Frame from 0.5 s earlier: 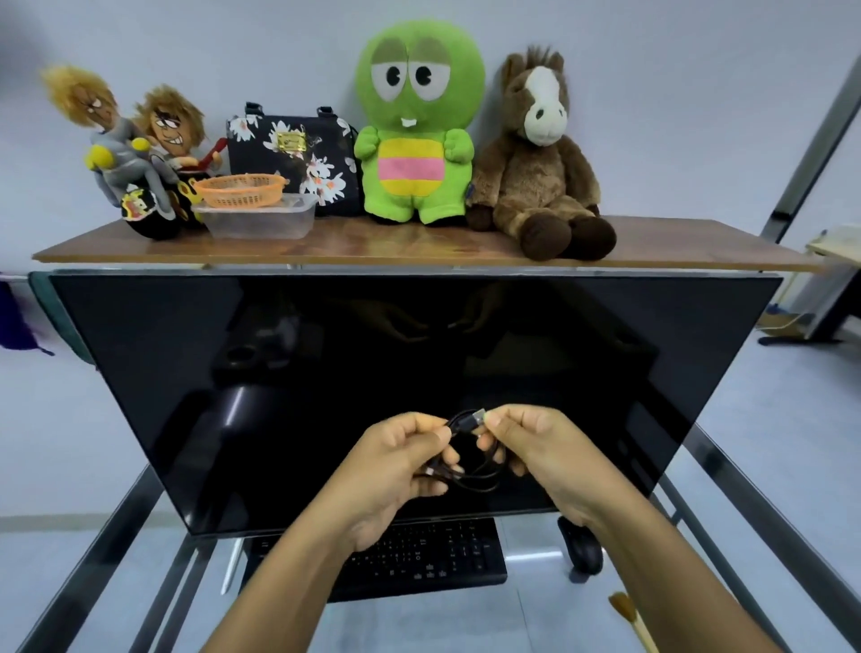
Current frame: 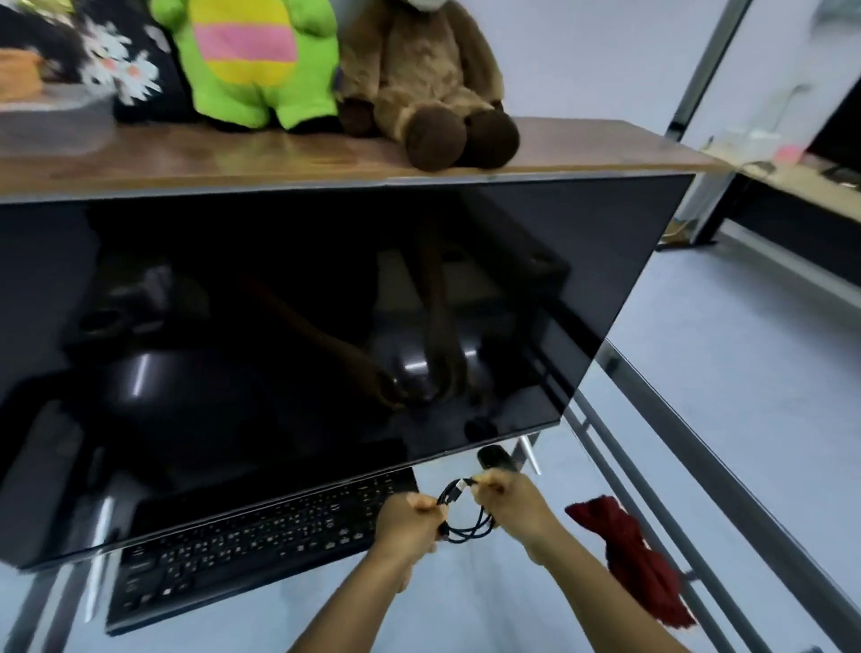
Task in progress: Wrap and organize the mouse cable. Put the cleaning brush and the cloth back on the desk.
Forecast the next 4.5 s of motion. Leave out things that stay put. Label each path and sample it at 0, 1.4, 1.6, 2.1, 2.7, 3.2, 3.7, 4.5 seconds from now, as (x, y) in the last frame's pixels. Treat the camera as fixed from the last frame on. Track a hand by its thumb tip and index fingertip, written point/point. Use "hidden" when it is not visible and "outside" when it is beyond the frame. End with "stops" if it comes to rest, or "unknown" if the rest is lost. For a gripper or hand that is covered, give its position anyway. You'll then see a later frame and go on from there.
coiled black USB cable: (464, 512) (448, 480) (449, 483) (449, 483) (449, 483) hidden hidden hidden
yellow-handled cleaning brush: (565, 556) (565, 556) (565, 556) (577, 572) (636, 511) outside (599, 105) (575, 146)
dark red cloth: (635, 559) (635, 559) (635, 559) (630, 551) (711, 462) outside (693, 80) (625, 128)
left hand: (442, 509)/(447, 519) (474, 547)/(462, 506) (536, 520)/(517, 517) (564, 536)/(551, 539) (616, 480)/(617, 498) (825, 173)/(823, 196) (569, 88)/(564, 115) (560, 137)/(553, 155)
right hand: (474, 487)/(469, 502) (496, 492)/(492, 457) (590, 498)/(587, 475) (613, 528)/(630, 525) (697, 440)/(691, 432) (846, 118)/(841, 118) (639, 43)/(630, 49) (587, 135)/(575, 129)

